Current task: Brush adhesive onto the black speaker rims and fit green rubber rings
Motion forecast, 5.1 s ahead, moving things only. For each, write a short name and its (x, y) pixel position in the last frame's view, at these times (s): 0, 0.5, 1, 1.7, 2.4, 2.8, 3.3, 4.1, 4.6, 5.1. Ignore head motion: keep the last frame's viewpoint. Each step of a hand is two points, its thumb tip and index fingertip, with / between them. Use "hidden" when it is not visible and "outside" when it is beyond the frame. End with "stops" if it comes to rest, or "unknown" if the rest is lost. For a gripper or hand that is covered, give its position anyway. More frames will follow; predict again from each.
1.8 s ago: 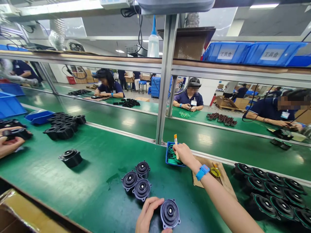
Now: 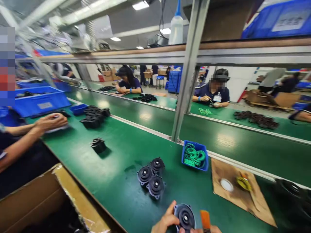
wooden brush with orange bristles: hidden (239, 209) (217, 214) (214, 212) (278, 180) (265, 180) (262, 181) (268, 185) (269, 186) (268, 206)

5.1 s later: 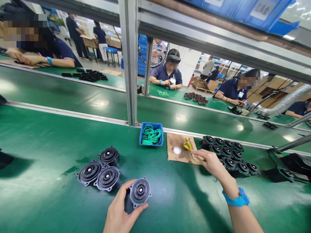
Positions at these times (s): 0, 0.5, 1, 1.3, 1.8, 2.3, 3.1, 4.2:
wooden brush with orange bristles: (197, 156) (197, 146) (165, 179) (164, 177) (160, 167) (165, 175) (158, 193) (143, 221)
black round speaker housing: (140, 192) (141, 192) (141, 192) (141, 192) (142, 193) (140, 198) (139, 198) (138, 196)
green rubber ring: (140, 192) (143, 191) (144, 193) (144, 193) (144, 194) (145, 199) (147, 199) (146, 194)
left hand: (143, 199)/(135, 184) (143, 202)/(136, 184) (144, 203)/(137, 185) (145, 204)/(137, 186) (145, 204)/(137, 185) (141, 200)/(135, 190) (132, 204)/(138, 192) (134, 200)/(135, 188)
right hand: (196, 155)/(191, 154) (198, 143)/(192, 145) (165, 171)/(164, 181) (162, 170)/(162, 178) (158, 162)/(158, 169) (160, 172)/(163, 188) (151, 194)/(149, 199) (145, 228)/outside

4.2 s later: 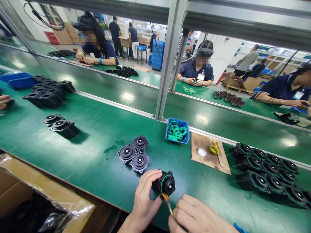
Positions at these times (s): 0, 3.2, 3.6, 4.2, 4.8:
wooden brush with orange bristles: (170, 208) outside outside (274, 189) (295, 201)
black round speaker housing: (165, 184) (305, 180) outside stops
green rubber ring: (167, 184) hidden outside stops
cluster of black speakers with green rings: (267, 174) (267, 174) (267, 174) (278, 173) (299, 175)
right hand: (172, 215)/(173, 222) (298, 176)/(301, 174) (302, 186)/(309, 169) (247, 183)/(262, 181) (285, 199)/(281, 204)

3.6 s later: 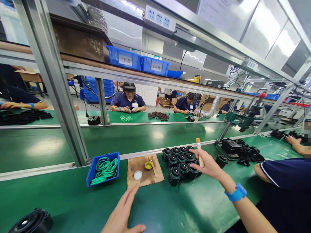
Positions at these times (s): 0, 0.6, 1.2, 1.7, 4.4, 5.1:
wooden brush with orange bristles: (200, 153) (187, 175) (197, 174) (204, 170) (125, 215) (128, 221)
cluster of black speakers with green rings: (182, 163) (183, 162) (186, 158) (193, 155) (197, 172) (197, 172)
left hand: (138, 223)/(138, 185) (174, 184)/(163, 147) (176, 183)/(166, 148) (185, 179)/(173, 147) outside outside
right hand: (192, 163)/(190, 150) (175, 181)/(179, 174) (193, 177)/(193, 182) (201, 171)/(200, 176) outside (123, 230)/outside

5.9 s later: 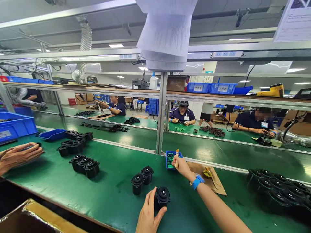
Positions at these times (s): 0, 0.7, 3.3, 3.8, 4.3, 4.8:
wooden brush with orange bristles: (177, 159) (185, 152) (186, 187) (187, 185) (183, 190) (184, 190)
black round speaker housing: (162, 197) (162, 198) (164, 201) (167, 203) stops
green rubber ring: hidden (178, 159) (164, 200) (167, 203) stops
left hand: (161, 203)/(156, 188) (163, 202)/(159, 186) (165, 212)/(157, 193) (171, 214)/(165, 198) stops
right hand: (170, 162)/(171, 160) (177, 151)/(178, 152) (181, 195)/(177, 196) (188, 178)/(184, 190) (181, 183)/(182, 199) (180, 185)/(180, 202)

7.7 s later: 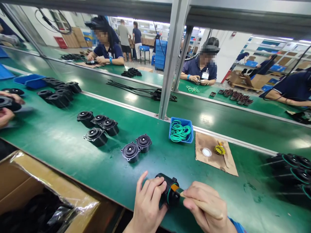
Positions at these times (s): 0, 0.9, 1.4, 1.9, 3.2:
wooden brush with orange bristles: (194, 201) (192, 211) (183, 214) (229, 189) (222, 179)
black round speaker housing: (167, 190) (168, 188) (172, 185) (169, 183) (171, 194)
green rubber ring: (172, 194) (173, 190) (175, 185) (169, 183) (171, 194)
left hand: (161, 194)/(166, 187) (165, 190)/(169, 184) (168, 187)/(170, 179) (172, 196)/(163, 179) (178, 216)/(168, 183)
right hand: (188, 201)/(183, 206) (186, 213)/(179, 210) (181, 229)/(180, 224) (236, 195)/(215, 189) (219, 181)/(208, 180)

